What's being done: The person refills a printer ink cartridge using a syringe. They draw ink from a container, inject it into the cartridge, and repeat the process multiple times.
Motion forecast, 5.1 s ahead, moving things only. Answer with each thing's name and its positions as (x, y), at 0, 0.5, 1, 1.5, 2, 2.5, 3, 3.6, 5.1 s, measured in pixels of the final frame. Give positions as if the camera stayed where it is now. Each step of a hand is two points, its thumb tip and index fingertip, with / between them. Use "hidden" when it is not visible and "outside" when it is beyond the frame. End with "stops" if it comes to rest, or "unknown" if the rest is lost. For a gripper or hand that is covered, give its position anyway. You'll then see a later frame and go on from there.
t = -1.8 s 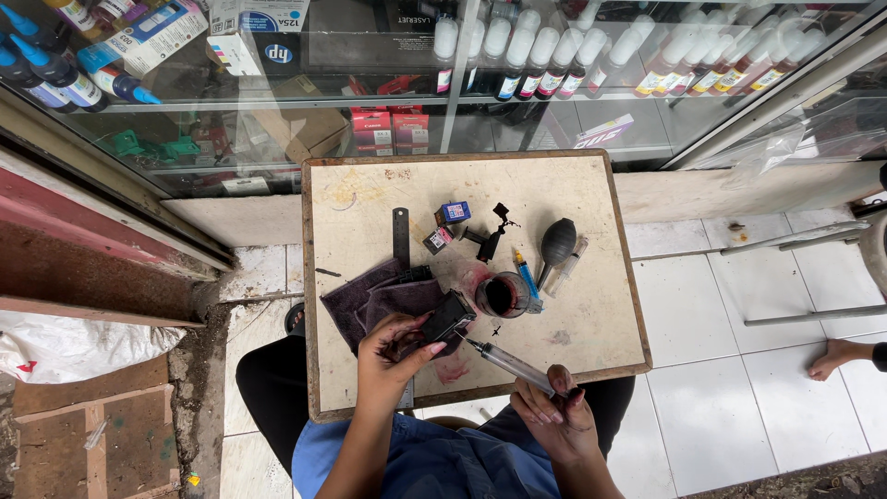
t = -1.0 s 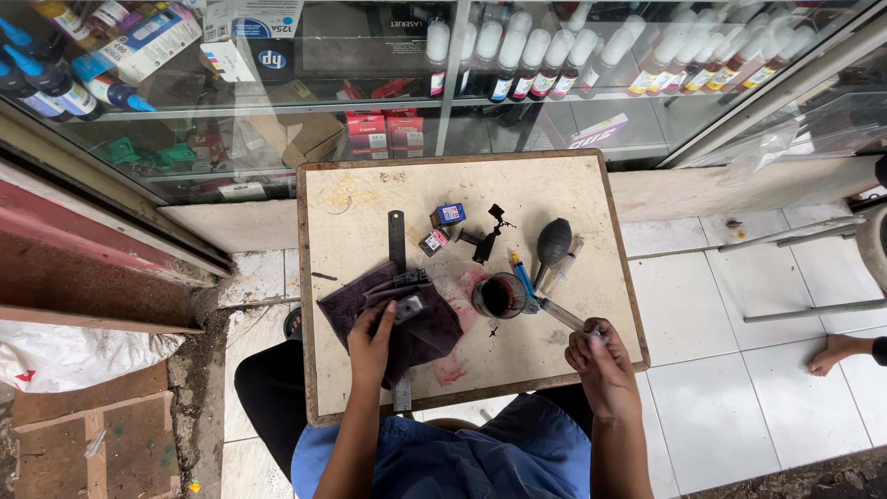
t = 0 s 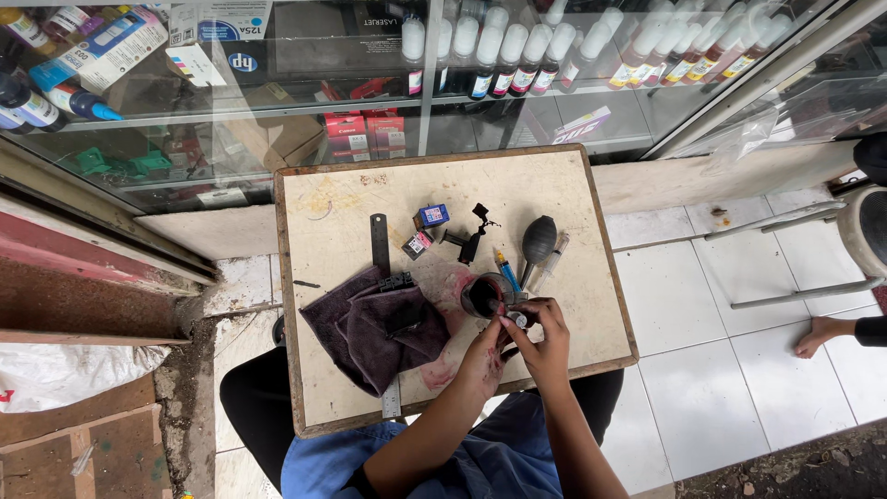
black ink cartridge: (405, 317) (405, 317) (405, 317) (405, 317) (405, 317) (405, 317) (405, 317) (405, 317) (379, 321)
clear plastic syringe: (514, 315) (512, 317) (506, 322) (505, 324) (505, 325) (507, 326) (509, 324) (505, 313) (533, 327)
left hand: (503, 306)/(519, 311) (504, 301)/(520, 306) (497, 306)/(509, 317) (498, 303)/(508, 312) (498, 301)/(511, 311) (497, 303)/(512, 312) (498, 301)/(514, 309) (491, 295)/(522, 306) (381, 340)/(367, 326)
right hand: (504, 317)/(514, 306) (501, 318)/(512, 310) (501, 323)/(506, 318) (501, 325)/(504, 321) (499, 329)/(501, 325) (500, 329)/(503, 326) (502, 328)/(506, 324) (501, 320)/(505, 307) (580, 335)/(560, 310)

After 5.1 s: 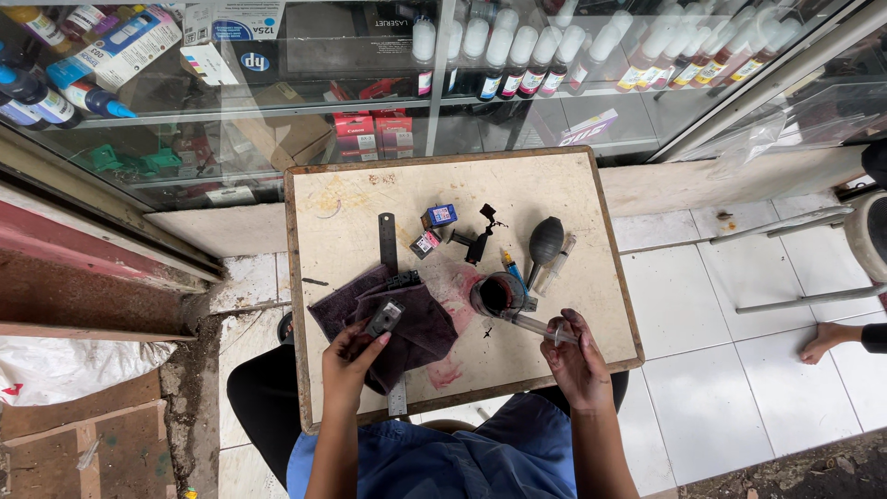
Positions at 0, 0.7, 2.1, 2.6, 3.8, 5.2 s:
black ink cartridge: (384, 320) (390, 325) (410, 330) (411, 333) (418, 342) (420, 343)
clear plastic syringe: (538, 327) (534, 313) (538, 351) (498, 390) stops
left hand: (386, 339)/(372, 325) (393, 348)/(372, 333) (403, 358)/(388, 329) (403, 361)/(387, 332) (412, 370)/(398, 337) (412, 372)/(400, 339)
right hand: (585, 336)/(565, 311) (573, 325)/(556, 308) (580, 389)/(561, 357) (558, 419)/(525, 403) (556, 408)/(526, 393) (557, 415)/(528, 402)

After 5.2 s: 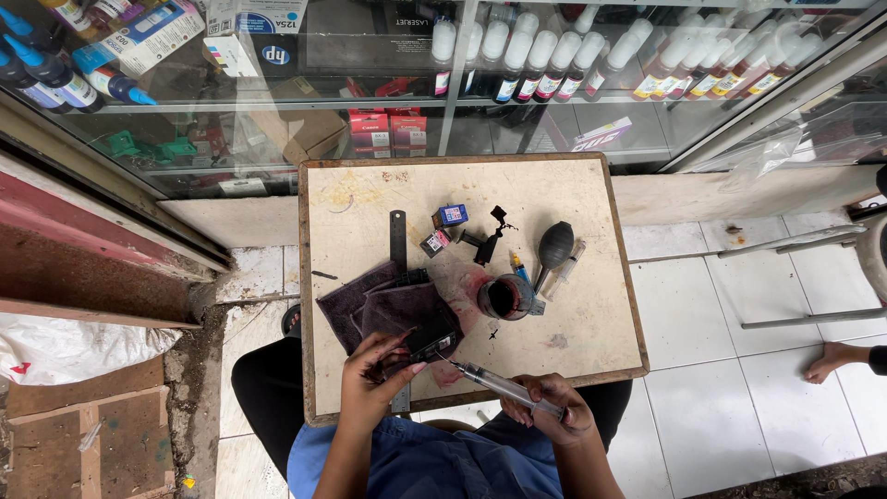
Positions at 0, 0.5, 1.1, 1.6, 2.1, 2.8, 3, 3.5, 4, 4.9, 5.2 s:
black ink cartridge: (428, 341) (429, 340) (430, 341) (432, 341) (423, 332) (408, 319) stops
clear plastic syringe: (504, 387) (504, 386) (505, 386) (505, 386) (510, 373) (547, 312) (538, 308) (534, 318) (540, 303) (525, 307) (524, 308)
left hand: (421, 369)/(409, 336) (421, 369)/(410, 338) (423, 370)/(411, 337) (424, 371)/(413, 338) (414, 354)/(403, 325) (418, 337)/(408, 316) (478, 345)/(486, 340) (514, 292)/(539, 313) (496, 309)/(486, 331) (514, 297)/(527, 301) (514, 294)/(528, 302)
right hand: (565, 419)/(536, 405) (563, 417)/(537, 406) (556, 414)/(540, 408) (555, 413)/(540, 406) (566, 394)/(544, 389) (549, 318)/(543, 303) (541, 312)/(543, 297) (536, 319)/(533, 307) (546, 306)/(537, 287) (528, 306)/(525, 294) (528, 306)/(525, 294)

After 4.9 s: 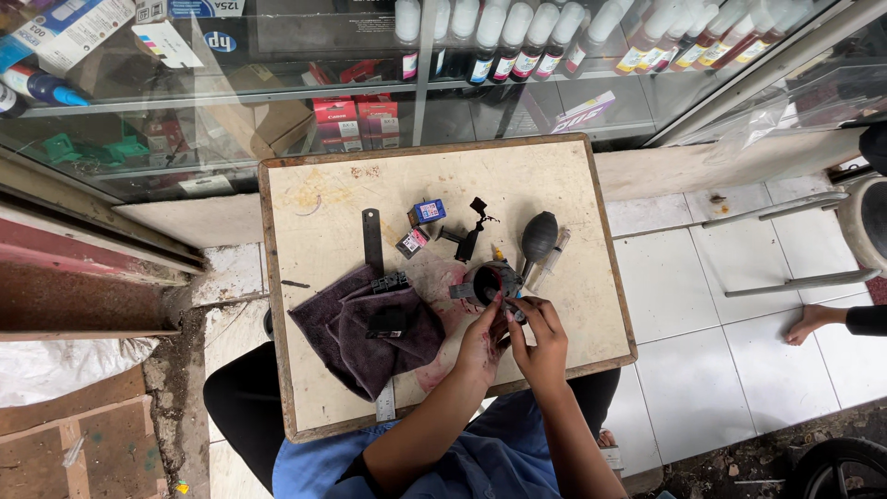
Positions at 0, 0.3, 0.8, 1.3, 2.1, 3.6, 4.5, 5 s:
clear plastic syringe: (510, 308) (509, 309) (506, 313) (505, 313) (506, 314) (518, 300) (512, 286) (511, 280)
left hand: (499, 296)/(512, 298) (498, 294)/(513, 300) (495, 297)/(507, 309) (495, 295)/(505, 310) (496, 292)/(504, 307) (504, 304)/(537, 321) (518, 304)/(512, 271) (505, 287)/(500, 273)
right hand: (512, 310)/(508, 298) (513, 310)/(509, 298) (506, 315)/(510, 308) (506, 315)/(510, 308) (508, 318)/(505, 313) (532, 309)/(537, 307) (528, 281)/(517, 274) (519, 270)/(508, 260)

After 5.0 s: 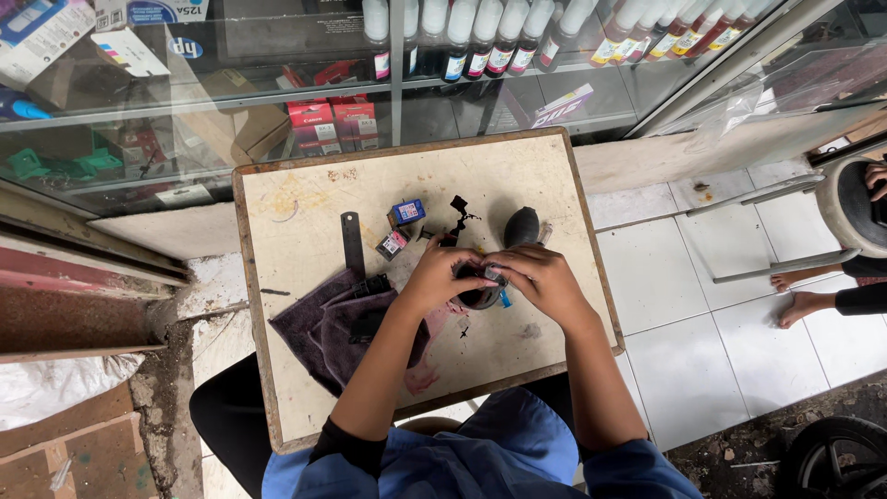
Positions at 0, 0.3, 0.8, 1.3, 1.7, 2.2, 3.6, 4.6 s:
black ink cartridge: (366, 328) (366, 328) (366, 328) (366, 328) (366, 328) (366, 328) (364, 330) (386, 331)
clear plastic syringe: (492, 276) (494, 273) (498, 269) (496, 265) (494, 265) (512, 283) (528, 310) (474, 376)
left hand: (487, 283)/(482, 269) (491, 283)/(479, 267) (497, 282)/(483, 267) (496, 279)/(482, 265) (492, 279)/(482, 258) (349, 340)/(345, 310) (351, 342)/(337, 322) (376, 362)/(358, 332)
right hand: (498, 266)/(486, 255) (495, 264)/(480, 254) (500, 258)/(484, 252) (497, 251)/(487, 248) (498, 252)/(483, 245) (529, 283)/(518, 272) (578, 315)/(540, 301) (539, 388)/(496, 378)

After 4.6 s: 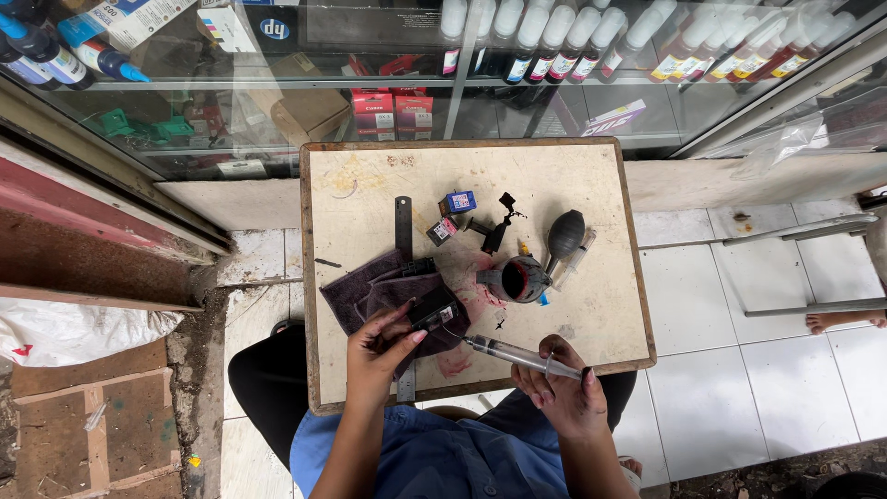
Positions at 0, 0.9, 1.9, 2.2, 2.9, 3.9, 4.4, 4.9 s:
black ink cartridge: (434, 310) (434, 315) (433, 316) (433, 316) (445, 316) (463, 326) stops
clear plastic syringe: (524, 358) (523, 360) (522, 361) (521, 359) (510, 350) (505, 333) stops
left hand: (422, 338)/(407, 308) (424, 345)/(409, 314) (425, 346)/(410, 315) (424, 347)/(408, 315) (434, 339)/(424, 312) (450, 336)/(442, 314) stops
right hand: (589, 374)/(543, 362) (586, 382)/(542, 366) (584, 380)/(543, 367) (582, 377)/(543, 367) (561, 364)/(527, 348) (548, 324)/(527, 313) (543, 323)/(523, 312) (537, 321)/(521, 313)

